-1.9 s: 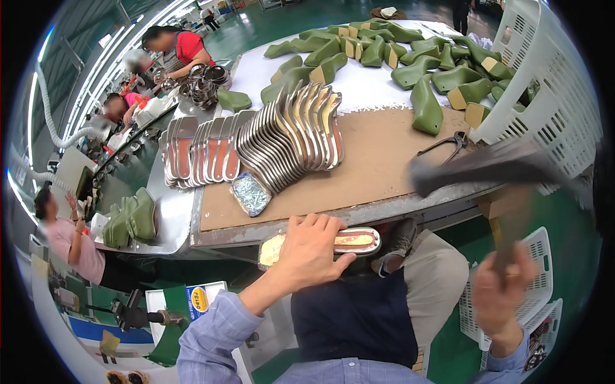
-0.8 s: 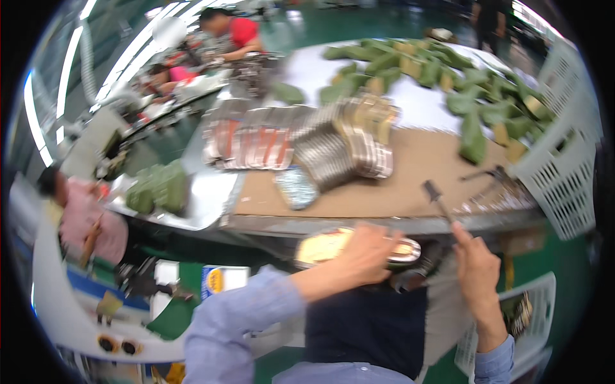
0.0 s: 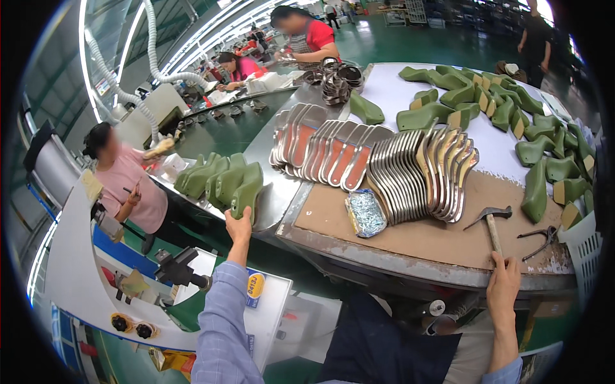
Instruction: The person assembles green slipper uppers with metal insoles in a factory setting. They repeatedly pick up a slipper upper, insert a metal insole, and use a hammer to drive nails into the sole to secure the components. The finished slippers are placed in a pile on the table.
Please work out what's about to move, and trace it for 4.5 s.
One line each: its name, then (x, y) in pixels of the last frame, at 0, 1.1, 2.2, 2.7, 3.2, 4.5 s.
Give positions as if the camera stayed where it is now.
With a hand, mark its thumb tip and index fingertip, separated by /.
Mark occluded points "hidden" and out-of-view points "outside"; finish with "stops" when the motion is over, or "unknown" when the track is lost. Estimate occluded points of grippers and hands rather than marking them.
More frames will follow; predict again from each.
green shoe form: (534, 192) (502, 187) (448, 276) (405, 279) (407, 280) (414, 297)
metallic-edged insole: (463, 180) (456, 178) (433, 242) (396, 292) (412, 294) (414, 290)
left hand: (248, 207)/(232, 208) (429, 177)/(414, 172) (407, 232)/(416, 200) (362, 233)/(357, 217) (328, 195)/(326, 191) (437, 294)/(436, 291)
right hand: (498, 272)/(497, 256) (513, 208)/(525, 190) (451, 304)/(475, 267) (432, 315)/(439, 294) (412, 306)/(416, 289) (488, 267)/(489, 246)

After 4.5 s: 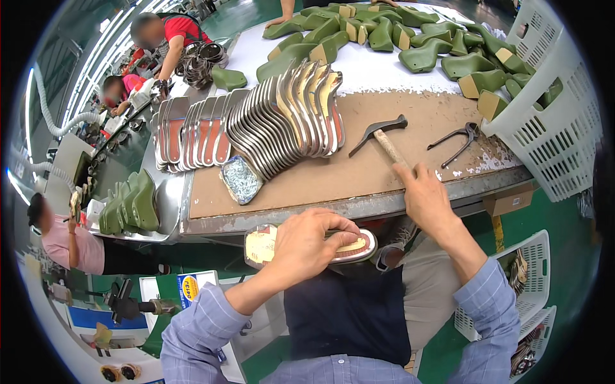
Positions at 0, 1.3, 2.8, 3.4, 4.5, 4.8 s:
wooden-handled hammer: (390, 151) (457, 234) (418, 218) (402, 146) stops
green shoe form: (312, 252) (315, 253) (316, 251) (154, 201) stops
metallic-edged insole: (312, 244) (315, 246) (316, 243) (169, 221) hidden hidden
left hand: (350, 238)/(349, 234) (334, 268)/(340, 232) (338, 264)/(343, 230) (147, 218)/(142, 220) (185, 146)/(165, 147) (180, 144)/(169, 147)
right hand: (411, 188)/(404, 166) (450, 291)/(468, 253) (435, 256)/(436, 227) (423, 184)/(418, 173) (408, 194)/(400, 179) (409, 168)/(418, 140)

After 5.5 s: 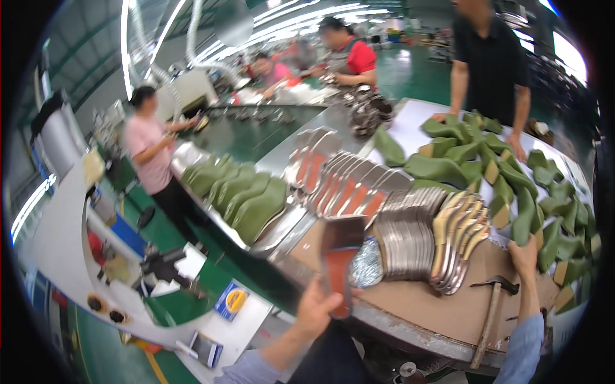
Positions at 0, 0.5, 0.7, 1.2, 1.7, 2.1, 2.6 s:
green shoe form: (524, 217) (448, 332) (388, 363) (404, 365) (385, 363) stops
metallic-edged insole: (340, 266) (410, 345) (416, 317) (404, 339) (387, 340) stops
left hand: (341, 292)/(337, 269) (396, 332)/(415, 320) (386, 343)/(417, 341) (368, 328)/(381, 298) (378, 266)/(375, 258) (373, 262)/(372, 257) (370, 262)/(370, 257)
right hand: (517, 242)/(527, 235) outside/(463, 359) outside/(422, 366) (414, 377)/(443, 354) (403, 377)/(424, 356) (400, 376)/(423, 356) (396, 375)/(421, 355)

